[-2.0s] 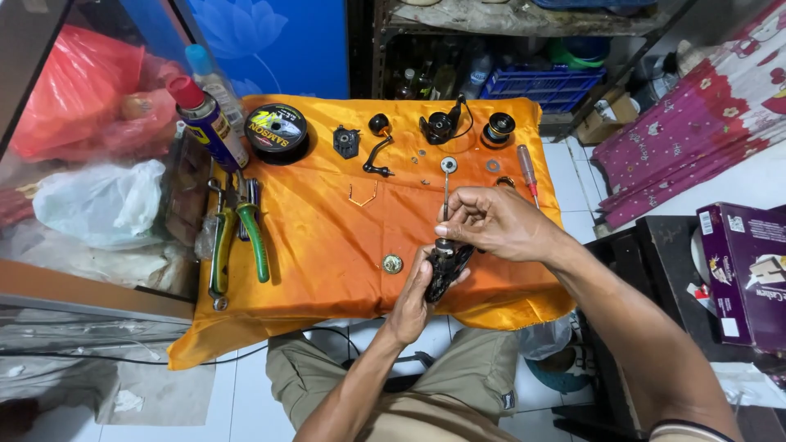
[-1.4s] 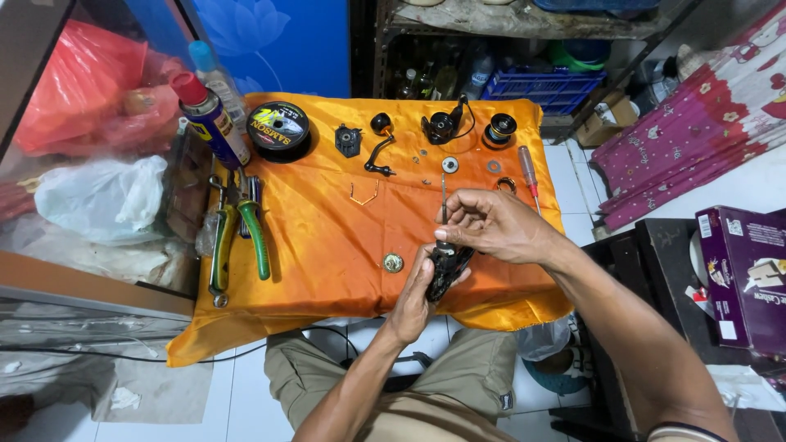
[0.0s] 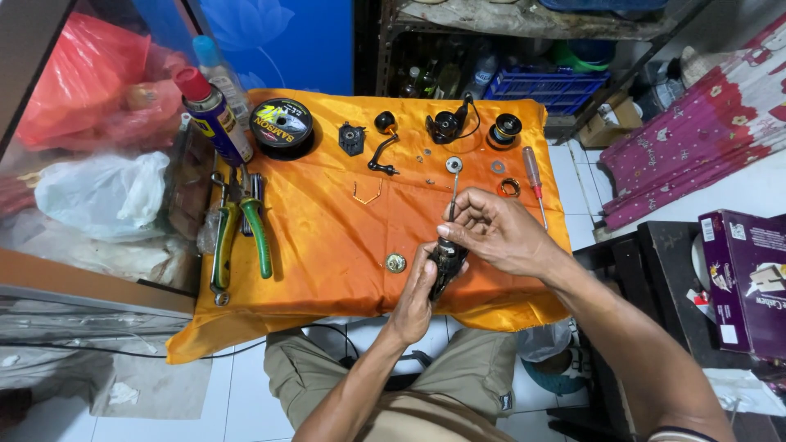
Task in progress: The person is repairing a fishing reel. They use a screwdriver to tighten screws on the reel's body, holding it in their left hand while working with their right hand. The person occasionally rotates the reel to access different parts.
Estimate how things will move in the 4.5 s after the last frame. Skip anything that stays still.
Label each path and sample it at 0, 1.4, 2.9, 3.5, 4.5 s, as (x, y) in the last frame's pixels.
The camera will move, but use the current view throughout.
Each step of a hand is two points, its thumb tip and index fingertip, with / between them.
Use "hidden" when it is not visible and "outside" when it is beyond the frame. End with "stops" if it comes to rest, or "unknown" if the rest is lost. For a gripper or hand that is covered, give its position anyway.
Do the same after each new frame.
black fishing reel body with metal shaft: (446, 263) (433, 276) (436, 264) (442, 263) (439, 254)
left hand: (428, 262)/(451, 250) (422, 272)/(444, 268) (445, 270)/(450, 245) (444, 273)/(440, 246) (415, 247)/(436, 219)
right hand: (444, 230)/(447, 224) (446, 275)/(436, 253) (446, 263)/(447, 250) (451, 263)/(444, 244) (463, 267)/(471, 234)

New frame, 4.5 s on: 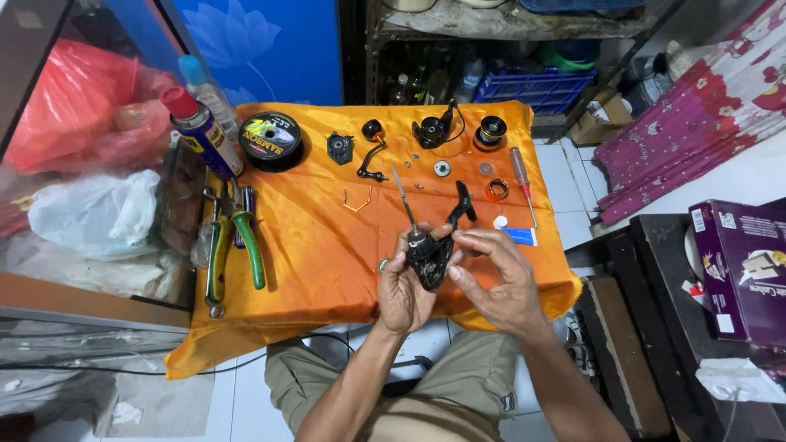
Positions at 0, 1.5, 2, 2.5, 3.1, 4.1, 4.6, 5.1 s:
left hand: (404, 251)/(424, 223) (404, 247)/(432, 225) (408, 247)/(432, 232) (409, 244)/(439, 231) (411, 235)/(447, 228) stops
right hand: (451, 269)/(457, 236) (433, 193)/(423, 164) (429, 198)/(426, 182) (432, 201)/(433, 191) (436, 187)/(429, 155) (426, 201)/(423, 170) stops

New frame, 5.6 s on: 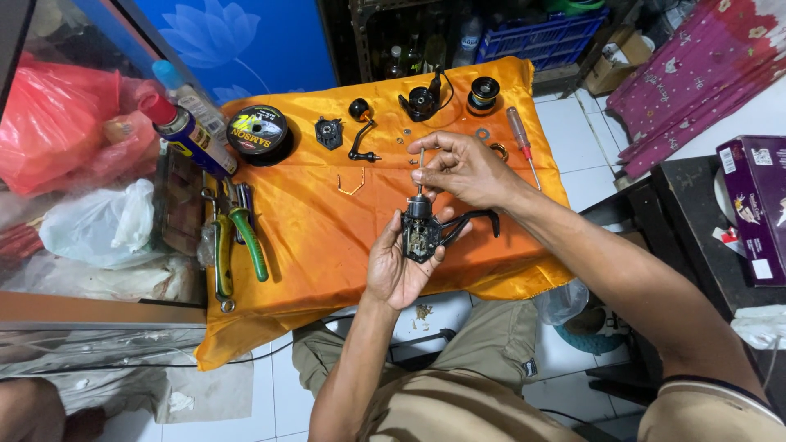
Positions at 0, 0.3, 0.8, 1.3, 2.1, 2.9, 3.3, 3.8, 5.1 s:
black fishing reel body with metal shaft: (421, 233) (422, 234) (425, 238) (420, 234) (421, 232) (425, 234) (429, 245) (448, 259) (465, 267)
left hand: (398, 209)/(433, 200) (399, 211)/(435, 201) (399, 214)/(439, 197) (394, 217)/(413, 195) (396, 213)/(412, 190) (398, 217)/(416, 193) (400, 226)/(434, 206) (424, 228)/(459, 234) (448, 263)/(460, 256)
right hand: (413, 177)/(407, 150) (414, 178)/(409, 153) (417, 185)/(409, 158) (421, 203)/(420, 141) (425, 248)/(428, 209) (429, 252)/(429, 210) (440, 203)/(449, 134) (477, 219)/(464, 210) (519, 261)/(520, 245)

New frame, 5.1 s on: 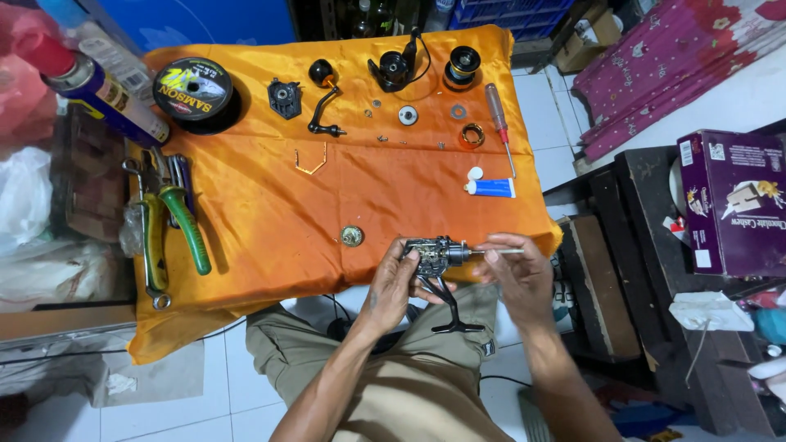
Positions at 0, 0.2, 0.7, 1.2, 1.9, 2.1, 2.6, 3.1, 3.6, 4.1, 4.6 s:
black fishing reel body with metal shaft: (434, 258) (433, 259) (434, 259) (437, 259) (439, 260) (439, 262) (444, 265) (448, 265) (447, 265) stops
left hand: (416, 253)/(428, 245) (414, 253)/(428, 247) (417, 252)/(430, 245) (420, 253)/(433, 248) (422, 254)/(436, 250) (422, 255)/(437, 250) (427, 258)/(443, 249) stops
right hand: (490, 252)/(491, 235) (491, 258)/(491, 246) (489, 260)/(483, 251) (490, 256)/(487, 244) (492, 264)/(492, 254) (491, 265)/(489, 254) (500, 270)/(498, 262) (506, 271)/(504, 263) (502, 267)/(499, 261) (493, 272)/(491, 261) (491, 272)/(487, 265)

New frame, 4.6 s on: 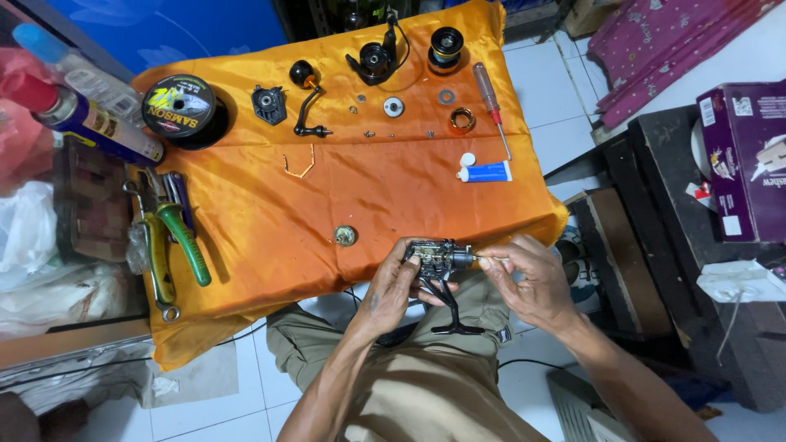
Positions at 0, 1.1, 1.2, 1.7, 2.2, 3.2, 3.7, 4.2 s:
right hand: (486, 262)/(483, 255) (504, 265)/(495, 253) (510, 260)/(491, 246) (491, 265)/(486, 266) (492, 259)/(485, 269) (487, 257)/(474, 263) stops

